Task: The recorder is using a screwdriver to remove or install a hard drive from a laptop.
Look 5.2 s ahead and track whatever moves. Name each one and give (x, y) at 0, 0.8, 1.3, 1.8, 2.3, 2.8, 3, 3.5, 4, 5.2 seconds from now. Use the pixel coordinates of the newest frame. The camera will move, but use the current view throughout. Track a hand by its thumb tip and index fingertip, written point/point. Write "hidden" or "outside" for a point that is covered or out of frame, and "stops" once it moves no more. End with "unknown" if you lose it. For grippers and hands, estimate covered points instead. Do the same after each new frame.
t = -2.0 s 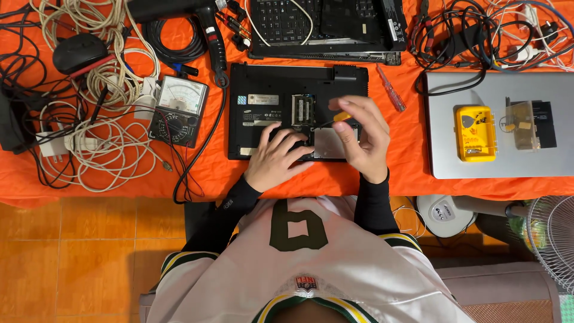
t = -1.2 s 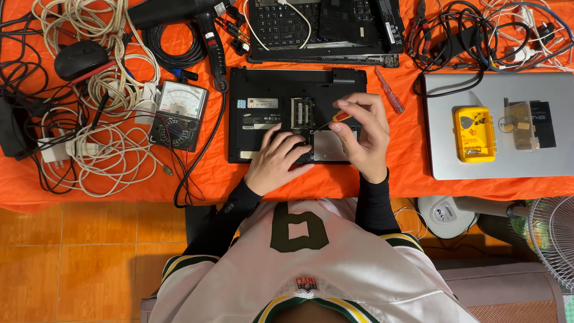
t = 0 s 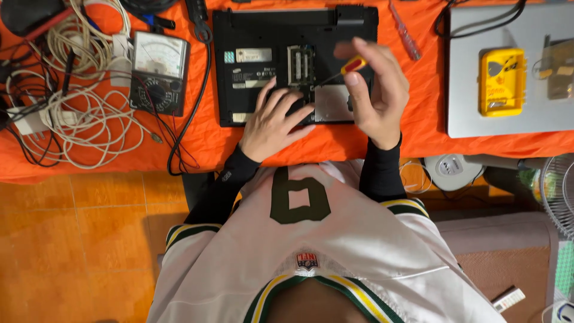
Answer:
yellow and red handled screwdriver: (347, 68) (343, 74) (343, 79) (345, 78) (346, 76) (346, 72) (348, 69) (350, 70) (352, 78) (515, 68)
right hand: (345, 71)/(355, 41) (337, 77)/(350, 56) (335, 84)/(347, 59) (335, 85)/(350, 56) (342, 83)/(351, 56) (342, 74)/(355, 48) (346, 68)/(356, 43) (353, 67)/(362, 41) (356, 79)/(364, 55) (556, 85)/outside

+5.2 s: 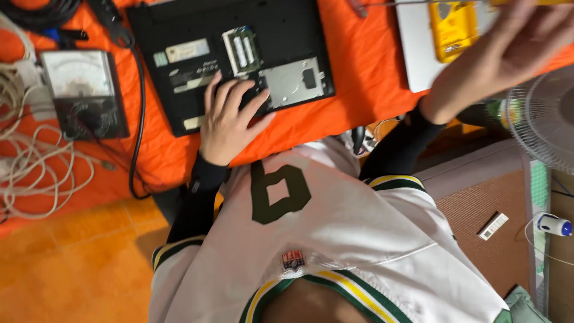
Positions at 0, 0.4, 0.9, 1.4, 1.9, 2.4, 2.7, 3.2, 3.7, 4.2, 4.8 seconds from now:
yellow and red handled screwdriver: (466, 2) (515, 28) (565, 56) (558, 55) (557, 57) (556, 59) (561, 68) (496, 43) (391, 46) (366, 52) (325, 63)
left hand: (270, 113)/(265, 92) (271, 106)/(266, 86) (274, 102)/(268, 84) (276, 101)/(270, 83) (276, 102)/(270, 85) (275, 105)/(269, 86) (276, 111)/(269, 91) (278, 118)/(267, 97) (276, 118)/(265, 100) (277, 115)/(265, 97) (277, 110)/(262, 93)
right hand: (510, 13)/(559, 2) outside outside outside outside outside outside (529, 40)/outside (405, 41)/(441, 14) (375, 49)/(412, 20) (332, 59)/(352, 21)

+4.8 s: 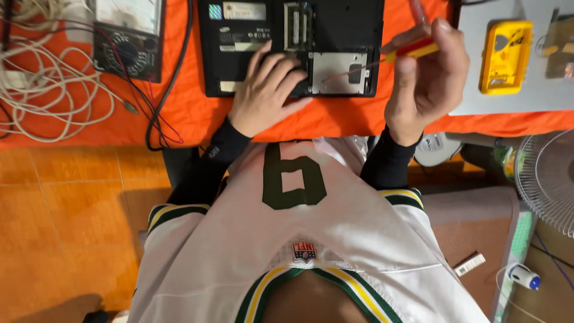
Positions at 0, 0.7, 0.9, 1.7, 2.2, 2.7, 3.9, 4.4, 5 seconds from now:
yellow and red handled screwdriver: (393, 57) (355, 59) (349, 66) (339, 81) (341, 83) (340, 89) (340, 88) (344, 85) (344, 84)
right hand: (401, 54)/(439, 20) (352, 61)/(373, 29) (347, 68)/(365, 43) (344, 79)/(338, 67) (341, 84)/(342, 72) (336, 92)/(342, 82) (336, 92)/(340, 78) (342, 89)/(344, 75) (342, 91)/(344, 79)

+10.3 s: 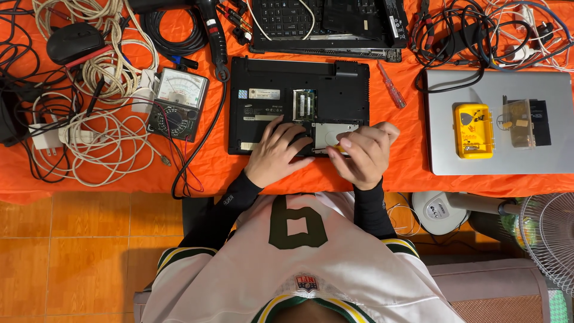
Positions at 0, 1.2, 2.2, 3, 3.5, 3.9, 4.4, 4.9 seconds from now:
right hand: (326, 144)/(343, 137) (335, 150)/(341, 137) (327, 154)/(334, 145) (332, 153)/(335, 139) (331, 144)/(339, 138) (326, 152)/(335, 141) (327, 145)/(340, 137) (324, 152)/(334, 140)

